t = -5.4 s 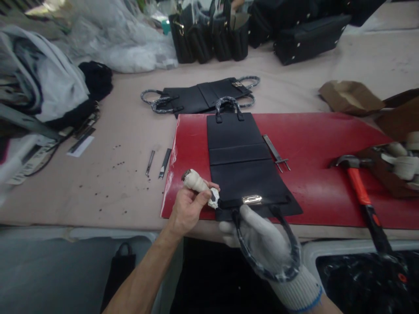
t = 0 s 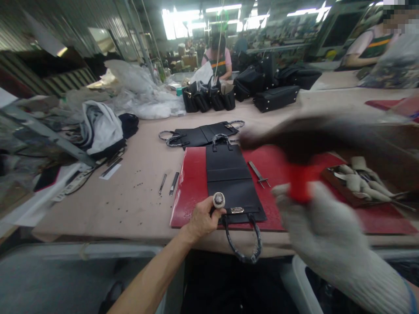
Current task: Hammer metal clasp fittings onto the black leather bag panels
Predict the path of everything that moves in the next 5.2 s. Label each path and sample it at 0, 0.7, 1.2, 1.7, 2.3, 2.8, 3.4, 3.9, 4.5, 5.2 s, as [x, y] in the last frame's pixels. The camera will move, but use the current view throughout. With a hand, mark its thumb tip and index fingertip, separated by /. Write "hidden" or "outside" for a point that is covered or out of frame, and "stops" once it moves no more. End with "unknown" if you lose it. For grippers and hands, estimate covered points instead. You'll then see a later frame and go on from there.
claw hammer with orange and black handle: [304, 199] [311, 211] stops
pronged punch wrapped in white tape: [219, 203] [215, 206] [194, 202] [228, 195] [235, 199] [229, 194] [227, 195] [229, 195] [234, 203] [238, 208]
left hand: [222, 210]/[222, 209] [222, 213]/[221, 206] [202, 202]/[200, 200] [238, 199]/[234, 196] [246, 204]/[243, 202] [240, 198]/[237, 198] [239, 200]/[235, 198] [241, 199]/[238, 200] [243, 209]/[243, 205] [245, 213]/[246, 208]
right hand: [278, 203]/[275, 205] [257, 216]/[260, 201] [243, 224]/[248, 205] [247, 233]/[255, 229] [251, 224]/[248, 237] [247, 217]/[243, 221] [242, 218]/[239, 224] [242, 223]/[241, 231] [243, 227]/[245, 239] [248, 237]/[243, 241]

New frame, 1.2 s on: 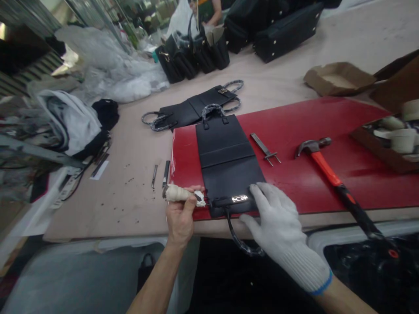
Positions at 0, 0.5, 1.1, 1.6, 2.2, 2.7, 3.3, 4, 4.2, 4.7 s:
pronged punch wrapped in white tape: [185, 195] [225, 183] [235, 185] [227, 180] [225, 182] [227, 182] [235, 189] [240, 195] [240, 196] [247, 198]
left hand: [194, 194]/[194, 191] [238, 186]/[233, 182] [250, 190]/[246, 186] [241, 185]/[238, 182] [239, 187]/[235, 184] [241, 186]/[239, 185] [246, 196]/[246, 190] [249, 200]/[250, 193] [250, 202]/[251, 195] [255, 204]/[253, 201]
right hand: [249, 210]/[253, 187] [254, 223]/[263, 215] [257, 213]/[255, 227] [251, 207]/[247, 210] [245, 208]/[243, 213] [246, 213]/[246, 221] [248, 217]/[251, 230] [254, 230]/[249, 233] [252, 231]/[245, 231] [337, 204]/[350, 188]

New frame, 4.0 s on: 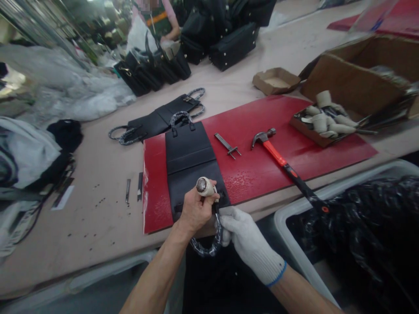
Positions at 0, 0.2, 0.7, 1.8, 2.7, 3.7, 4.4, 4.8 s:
claw hammer with orange and black handle: [283, 164] [283, 164] [283, 164] outside [328, 180] [282, 164] stops
pronged punch wrapped in white tape: [207, 189] [207, 190] [212, 190] [216, 182] [213, 187] [212, 189] [199, 192] [201, 199]
left hand: [215, 192]/[216, 186] [215, 193]/[216, 187] [219, 194]/[218, 192] [218, 192]/[217, 194] [218, 193]/[218, 195] [219, 191]/[213, 178] [209, 195]/[197, 183] [205, 200]/[191, 182]
right hand: [220, 217]/[218, 221] [220, 218]/[216, 221] [283, 179]/[290, 165] [322, 202]/[306, 204] [300, 183]/[306, 206] [232, 189]/[232, 176] [225, 198]/[227, 179] [229, 195]/[227, 180]

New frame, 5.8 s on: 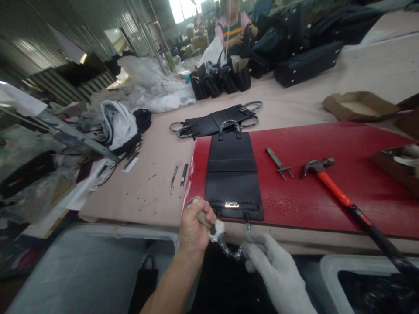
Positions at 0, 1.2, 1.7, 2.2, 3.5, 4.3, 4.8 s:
pronged punch wrapped in white tape: [208, 220] [157, 198] stops
left hand: [205, 201]/[199, 207] [224, 209]/[223, 206] [224, 208]/[225, 208] [213, 211]/[223, 216] [224, 210]/[230, 213] [186, 179]/[183, 183] [184, 176]/[180, 180]

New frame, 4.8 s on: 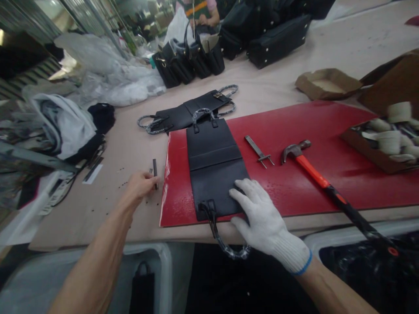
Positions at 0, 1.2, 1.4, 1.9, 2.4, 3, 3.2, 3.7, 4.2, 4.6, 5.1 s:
claw hammer with orange and black handle: [325, 184] [325, 184] [325, 184] [325, 184] [325, 186] [324, 226] [322, 227] [276, 233] [338, 184] [327, 188] [327, 188]
flat dark steel punch: [156, 173] [207, 196] [207, 198] [211, 198] [211, 197] [216, 194] [215, 196] [216, 196] [218, 197] [218, 202] [208, 197]
left hand: [159, 178]/[156, 182] [213, 201]/[213, 195] [213, 201]/[215, 196] [215, 201]/[218, 197] [216, 201]/[217, 197] [218, 201]/[219, 197] [217, 201]/[220, 198] [218, 202]/[221, 198] [218, 202]/[221, 195] [219, 204]/[223, 201] [214, 198]/[213, 193]
right hand: [237, 214]/[231, 192] [238, 214]/[229, 194] [238, 214]/[229, 194] [304, 191]/[309, 177] [320, 182]/[323, 180] [296, 204]/[298, 216] [285, 214]/[287, 222] [278, 221]/[278, 225] [329, 183]/[333, 184] [234, 210]/[236, 187] [234, 210]/[235, 187]

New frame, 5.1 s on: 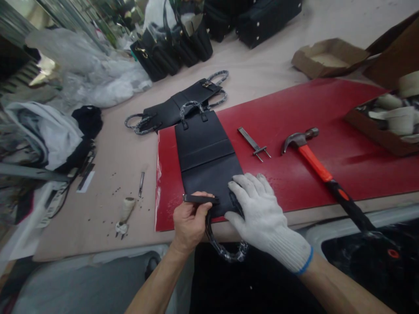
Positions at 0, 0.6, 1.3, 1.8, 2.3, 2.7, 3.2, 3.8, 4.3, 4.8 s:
claw hammer with orange and black handle: [328, 179] [328, 179] [328, 179] [329, 179] [367, 175] [303, 224] [382, 223] [331, 176] [319, 172] [319, 172]
flat dark steel punch: [200, 200] [204, 199] [212, 198] [212, 195] [216, 195] [219, 197] [219, 192] [216, 197] [204, 193] [140, 191]
left hand: [207, 200]/[206, 195] [212, 202]/[213, 196] [215, 200]/[219, 196] [215, 199]/[220, 196] [217, 200]/[221, 198] [218, 200]/[222, 198] [219, 201]/[223, 197] [219, 201]/[222, 199] [207, 195]/[209, 193] [151, 191]/[149, 193]
right hand: [229, 210]/[229, 185] [230, 210]/[230, 185] [230, 209]/[229, 184] [318, 181]/[328, 170] [358, 176]/[341, 173] [297, 237]/[314, 249] [309, 249]/[307, 242] [321, 179]/[323, 170] [228, 212]/[226, 186] [227, 211]/[225, 186]

